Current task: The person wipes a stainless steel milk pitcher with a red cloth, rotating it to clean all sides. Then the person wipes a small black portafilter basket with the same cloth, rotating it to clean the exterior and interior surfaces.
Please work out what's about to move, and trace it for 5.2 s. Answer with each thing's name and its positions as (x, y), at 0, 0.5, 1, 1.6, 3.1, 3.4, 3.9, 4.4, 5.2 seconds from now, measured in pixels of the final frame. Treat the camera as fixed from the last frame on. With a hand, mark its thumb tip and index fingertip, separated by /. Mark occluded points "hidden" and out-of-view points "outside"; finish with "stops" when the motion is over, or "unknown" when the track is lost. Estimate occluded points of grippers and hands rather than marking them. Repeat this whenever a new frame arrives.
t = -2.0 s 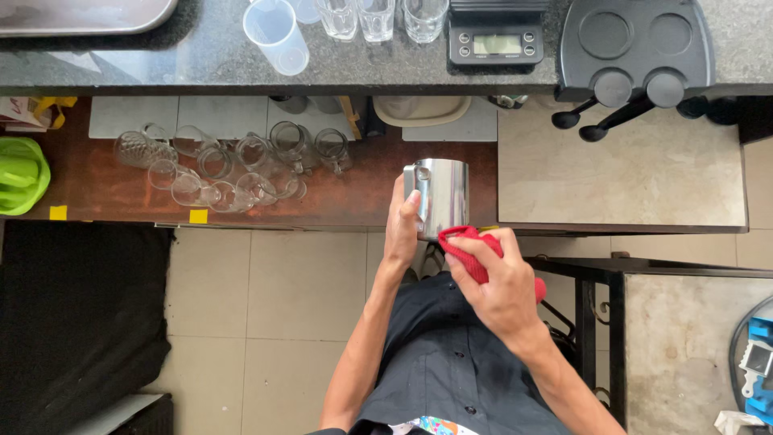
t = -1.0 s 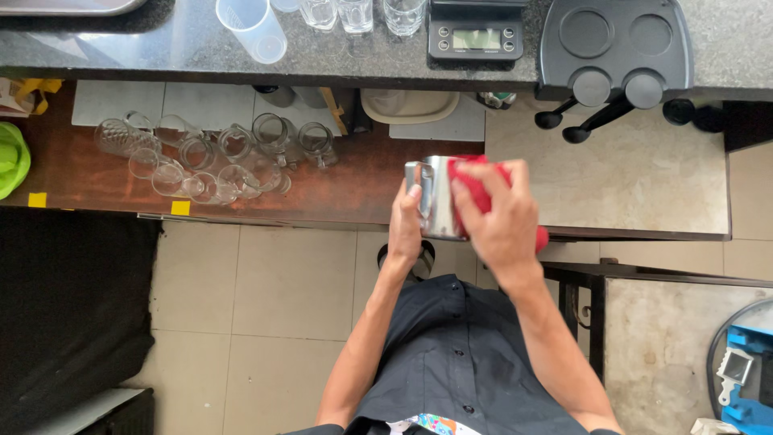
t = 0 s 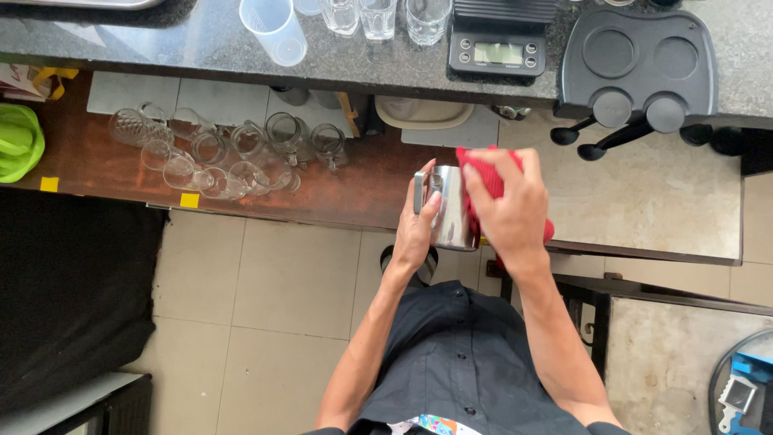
stainless steel milk pitcher: (452, 208) (444, 183) (445, 195) (445, 196) (450, 200) (448, 192) (441, 195) (435, 205) (451, 205)
red cloth: (488, 184) (477, 230) (477, 247) (474, 241) (493, 185) (474, 235) (471, 259) (475, 242) (491, 244)
left hand: (437, 195)/(432, 162) (412, 173)/(417, 149) (410, 178)/(420, 152) (402, 182)/(416, 158) (403, 185)/(433, 166) (394, 177)/(428, 162) (381, 182)/(419, 164) (378, 194)/(416, 175) (434, 200)/(420, 175)
right hand: (470, 169)/(477, 156) (453, 228)/(460, 210) (452, 243)/(459, 224) (447, 240)/(456, 221) (475, 170)/(487, 154) (456, 230)/(464, 212) (450, 254)/(459, 235) (460, 230)/(469, 213) (476, 231)/(484, 216)

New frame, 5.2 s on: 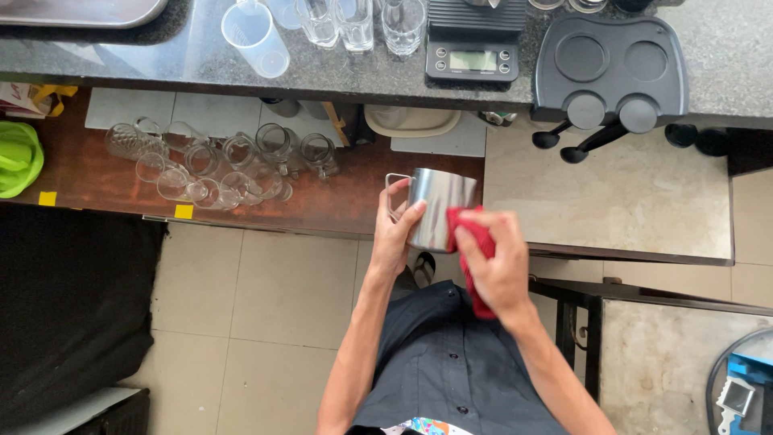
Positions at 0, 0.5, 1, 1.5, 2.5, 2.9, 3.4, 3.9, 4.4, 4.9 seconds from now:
stainless steel milk pitcher: (438, 209) (428, 204) (425, 205) (418, 201) (413, 207) (390, 218) (376, 202) (367, 207) (357, 194) (358, 188)
red cloth: (475, 245) (465, 262) (457, 265) (453, 261) (448, 209) (414, 207) (385, 252) (373, 266) (367, 246) (371, 214)
left hand: (421, 204)/(408, 180) (411, 200)/(391, 174) (410, 201)/(388, 177) (397, 196)/(372, 173) (390, 201)/(380, 178) (392, 219)/(380, 183) (360, 204)/(367, 179) (348, 198)/(366, 182) (340, 189)/(356, 174) (347, 181)/(363, 164)
right hand: (460, 232)/(467, 218) (454, 239)/(465, 227) (443, 247)/(455, 233) (437, 242)/(448, 228) (439, 185)/(451, 175) (402, 190)/(414, 178) (370, 239)/(383, 225) (358, 249)/(371, 233) (352, 229)/(363, 215) (360, 198)/(372, 186)

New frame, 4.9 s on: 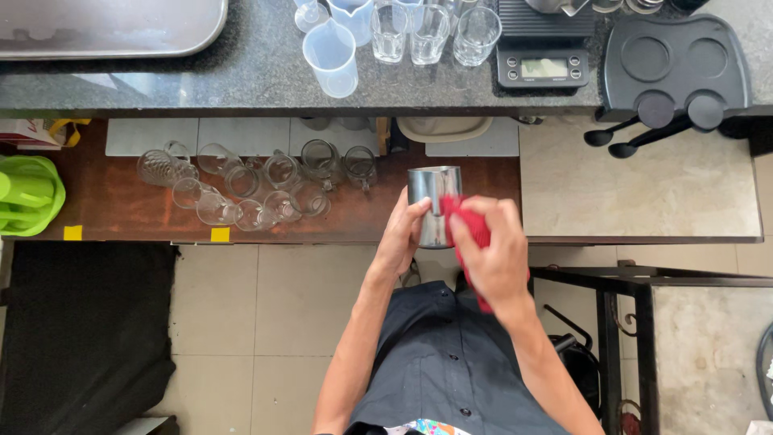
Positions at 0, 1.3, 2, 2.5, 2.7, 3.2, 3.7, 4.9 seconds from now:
stainless steel milk pitcher: (432, 207) (442, 215) (463, 221) (456, 208) (463, 218) (450, 216) (446, 208) (451, 222)
red cloth: (469, 236) (482, 265) (508, 229) (501, 262) (513, 207) (505, 224) (493, 247) (503, 237)
left hand: (425, 201)/(432, 181) (426, 206)/(434, 189) (463, 213)/(460, 194) (442, 198)/(446, 176) (452, 210)/(461, 188) (424, 200)/(454, 204) (428, 197)/(442, 184) (428, 212)/(444, 198)
right hand: (456, 220)/(467, 207) (464, 254)/(475, 240) (495, 209)/(507, 197) (485, 242)/(498, 230) (502, 181)/(512, 172) (498, 195)/(502, 185) (483, 219)/(488, 208) (496, 196)/(494, 190)

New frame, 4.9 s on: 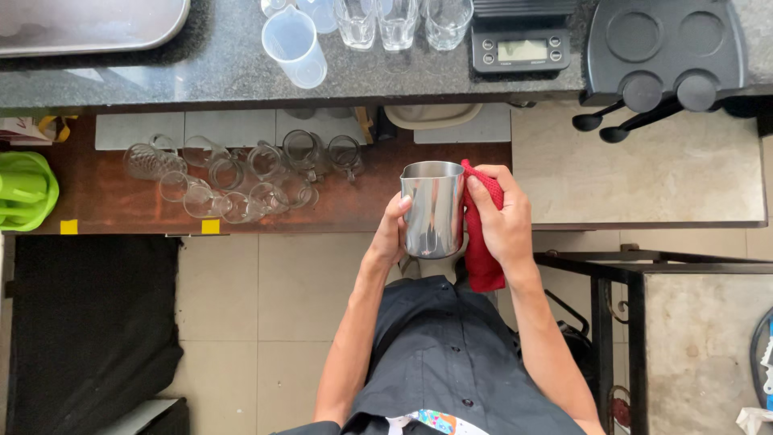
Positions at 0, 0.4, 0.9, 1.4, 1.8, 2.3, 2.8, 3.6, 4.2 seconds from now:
stainless steel milk pitcher: (432, 210) (426, 207) (434, 198) (440, 212) (434, 210) (415, 197) (413, 197) (475, 207) (517, 217)
red cloth: (482, 226) (483, 243) (482, 240) (486, 225) (482, 227) (460, 259) (457, 261) (537, 206) (587, 200)
left hand: (406, 201)/(427, 185) (396, 198)/(415, 180) (416, 199)/(430, 169) (432, 218)/(440, 188) (419, 213)/(433, 185) (378, 184)/(414, 174) (372, 185)/(422, 169) (452, 195)/(489, 179) (521, 228)/(502, 186)
right hand: (473, 183)/(472, 177) (464, 213)/(467, 200) (464, 196)/(472, 185) (467, 188)/(480, 179) (465, 194)/(479, 184) (467, 213)/(470, 208) (463, 222)/(471, 214) (551, 168)/(556, 164) (580, 151)/(578, 145)

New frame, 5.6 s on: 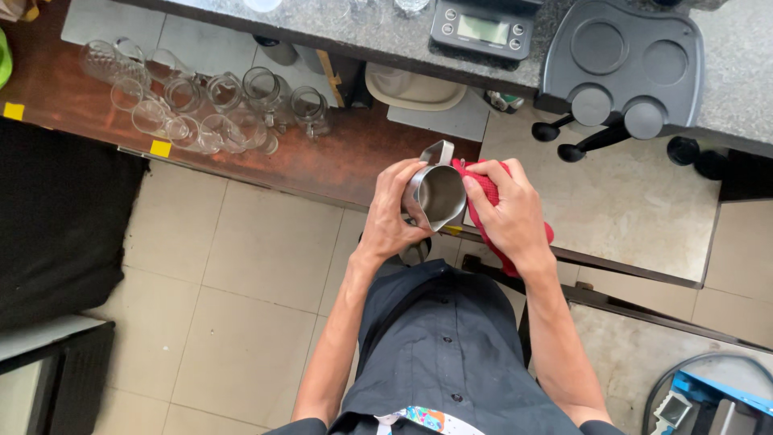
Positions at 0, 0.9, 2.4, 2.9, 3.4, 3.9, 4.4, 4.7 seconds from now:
stainless steel milk pitcher: (435, 197) (434, 199) (423, 198) (427, 196) (423, 197) (415, 191) (414, 196) (410, 197)
red cloth: (487, 203) (472, 250) (456, 220) (451, 235) (454, 208) (465, 204) (457, 212) (442, 234)
left hand: (433, 226)/(423, 164) (416, 219)/(438, 176) (415, 218)/(428, 170) (418, 218)/(426, 166) (416, 220)/(425, 166) (400, 212)/(414, 164) (427, 227)/(399, 164) (417, 208)/(397, 164)
right hand: (467, 179)/(472, 169) (438, 220)/(439, 206) (447, 195)/(457, 188) (436, 204)/(445, 197) (439, 194)/(450, 186) (440, 192)/(447, 184) (461, 181)/(467, 174) (454, 201)/(454, 191)

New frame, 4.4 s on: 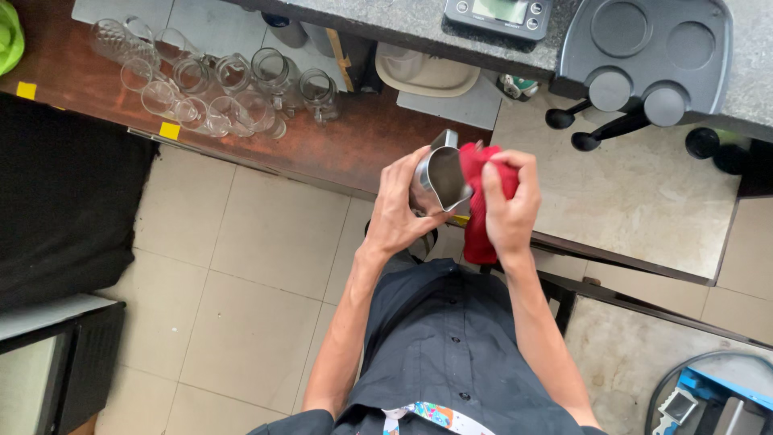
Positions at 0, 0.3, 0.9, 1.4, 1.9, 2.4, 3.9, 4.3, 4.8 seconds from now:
stainless steel milk pitcher: (440, 180) (435, 181) (420, 183) (426, 183) (427, 185) (430, 182) (393, 161) (388, 169) (384, 160)
red cloth: (483, 197) (468, 219) (473, 207) (474, 236) (468, 226) (469, 224) (411, 147) (405, 140) (391, 148)
left hand: (451, 212)/(426, 147) (443, 193)/(421, 148) (401, 168)/(428, 166) (406, 162)/(436, 164) (409, 162)/(431, 162) (409, 161)/(431, 161) (378, 138)/(395, 141) (378, 143)/(391, 139) (376, 134)/(385, 149)
right hand: (489, 165)/(494, 159) (482, 185)/(481, 175) (468, 192)/(470, 177) (470, 210)/(472, 191) (449, 225)/(454, 205) (449, 230)/(448, 210) (385, 148)/(386, 132) (383, 130)/(384, 114) (370, 145)/(371, 127)

